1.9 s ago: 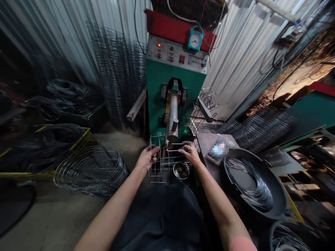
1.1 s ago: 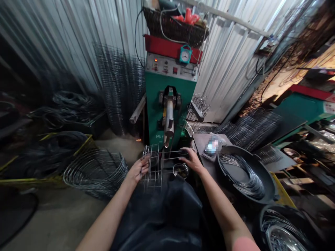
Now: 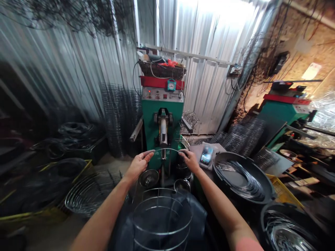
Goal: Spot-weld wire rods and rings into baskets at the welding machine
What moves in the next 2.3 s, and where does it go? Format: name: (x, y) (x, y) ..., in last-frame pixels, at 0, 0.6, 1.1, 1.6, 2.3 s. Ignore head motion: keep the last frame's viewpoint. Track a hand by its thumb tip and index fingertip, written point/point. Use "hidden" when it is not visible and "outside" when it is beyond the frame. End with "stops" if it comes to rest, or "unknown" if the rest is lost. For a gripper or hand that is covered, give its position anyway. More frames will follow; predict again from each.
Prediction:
wire basket with arched handle: (161, 218) (160, 241) (161, 242) (164, 229) (163, 223)
left hand: (154, 154)/(155, 152) (152, 168)/(152, 167) (156, 170)/(159, 163) (155, 163)/(159, 159) (155, 162)/(158, 159)
right hand: (179, 153)/(177, 153) (172, 165)/(169, 165) (174, 169)/(168, 165) (172, 162)/(168, 160) (171, 161)/(167, 159)

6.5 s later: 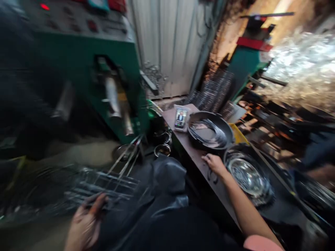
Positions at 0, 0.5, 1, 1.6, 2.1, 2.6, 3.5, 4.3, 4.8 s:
wire basket with arched handle: (104, 188) (107, 189) (112, 182) (112, 176) (110, 170) (109, 167) (115, 185) (113, 180) (111, 177)
left hand: (105, 194)/(102, 197) (103, 198)/(104, 196) (109, 189)/(110, 187) (104, 179)/(106, 180) (104, 169)/(102, 170) (104, 168)/(102, 170) unknown
right hand: (202, 158)/(205, 163) (159, 157)/(161, 160) (134, 144)/(139, 150) (129, 139)/(133, 144) (125, 132)/(130, 137) (134, 163)/(136, 166) (136, 160)/(131, 168) (240, 176)/(238, 176) (241, 175)/(239, 175)

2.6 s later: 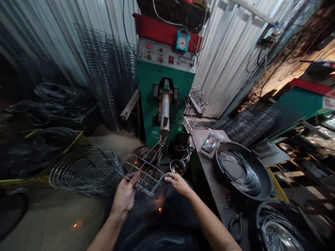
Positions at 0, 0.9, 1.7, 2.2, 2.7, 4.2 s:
wire basket with arched handle: (143, 174) (147, 199) (145, 191) (143, 187) (141, 192) (142, 188)
right hand: (164, 179)/(163, 182) (170, 181)/(162, 186) outside outside (229, 190)/(226, 192) (166, 153)/(166, 159)

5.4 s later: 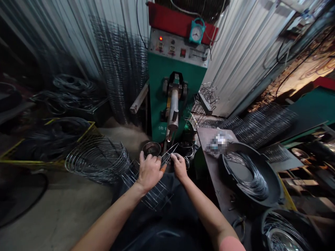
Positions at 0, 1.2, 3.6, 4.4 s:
wire basket with arched handle: (148, 186) (147, 170) hidden hidden
left hand: (166, 164)/(161, 160) (167, 149)/(162, 149) outside (81, 150)/(84, 150)
right hand: (171, 154)/(171, 160) (168, 178)/(165, 181) (146, 200)/(146, 193) (192, 179)/(188, 176)

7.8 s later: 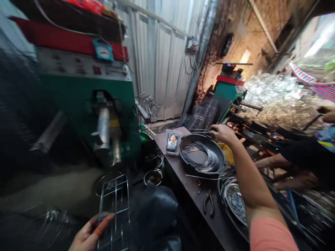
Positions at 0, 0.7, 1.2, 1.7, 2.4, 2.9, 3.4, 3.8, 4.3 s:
round wire basket frame: hidden (90, 208) (98, 196) (97, 192) (98, 188) (95, 188) (98, 188) (99, 187) (100, 184)
curved wire handle rod: (199, 131) (132, 165) (129, 165) (127, 162) (126, 158) (142, 157) (142, 159) (132, 159) (131, 159)
right hand: (210, 132)/(209, 133) (140, 163)/(141, 162) (135, 162)/(135, 163) (134, 159)/(133, 161) (131, 156)/(131, 157) (156, 163)/(155, 162) (149, 171)/(148, 172) (131, 163)/(130, 164) (129, 163)/(128, 164)

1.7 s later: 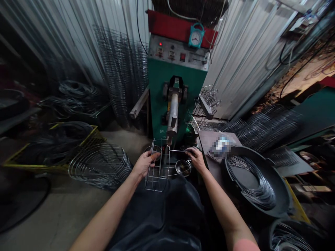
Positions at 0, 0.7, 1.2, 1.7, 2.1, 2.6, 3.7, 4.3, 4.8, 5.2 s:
round wire basket frame: (157, 166) (157, 162) (156, 161) (155, 161) (159, 162) (159, 160) (160, 155) (159, 183) (145, 201) (144, 198)
curved wire handle rod: (180, 151) (179, 146) (190, 151) (189, 153) (185, 150) (183, 149) (185, 145) (199, 165) (194, 215) (190, 189)
left hand: (161, 154)/(158, 154) (161, 149)/(157, 150) (160, 149)/(156, 149) (158, 150)/(155, 150) (161, 151)/(158, 151) (161, 149)/(157, 149) (161, 145)/(157, 145) (139, 203)/(142, 171) (140, 248)/(147, 217) (141, 212)/(139, 190)
right hand: (186, 151)/(185, 152) (184, 147)/(183, 148) (202, 164)/(200, 162) (192, 167)/(190, 167) (183, 154)/(181, 153) (181, 152)/(180, 152) (182, 149)/(182, 145) (177, 175)/(171, 179) (180, 154)/(178, 160) (196, 150)/(189, 157)

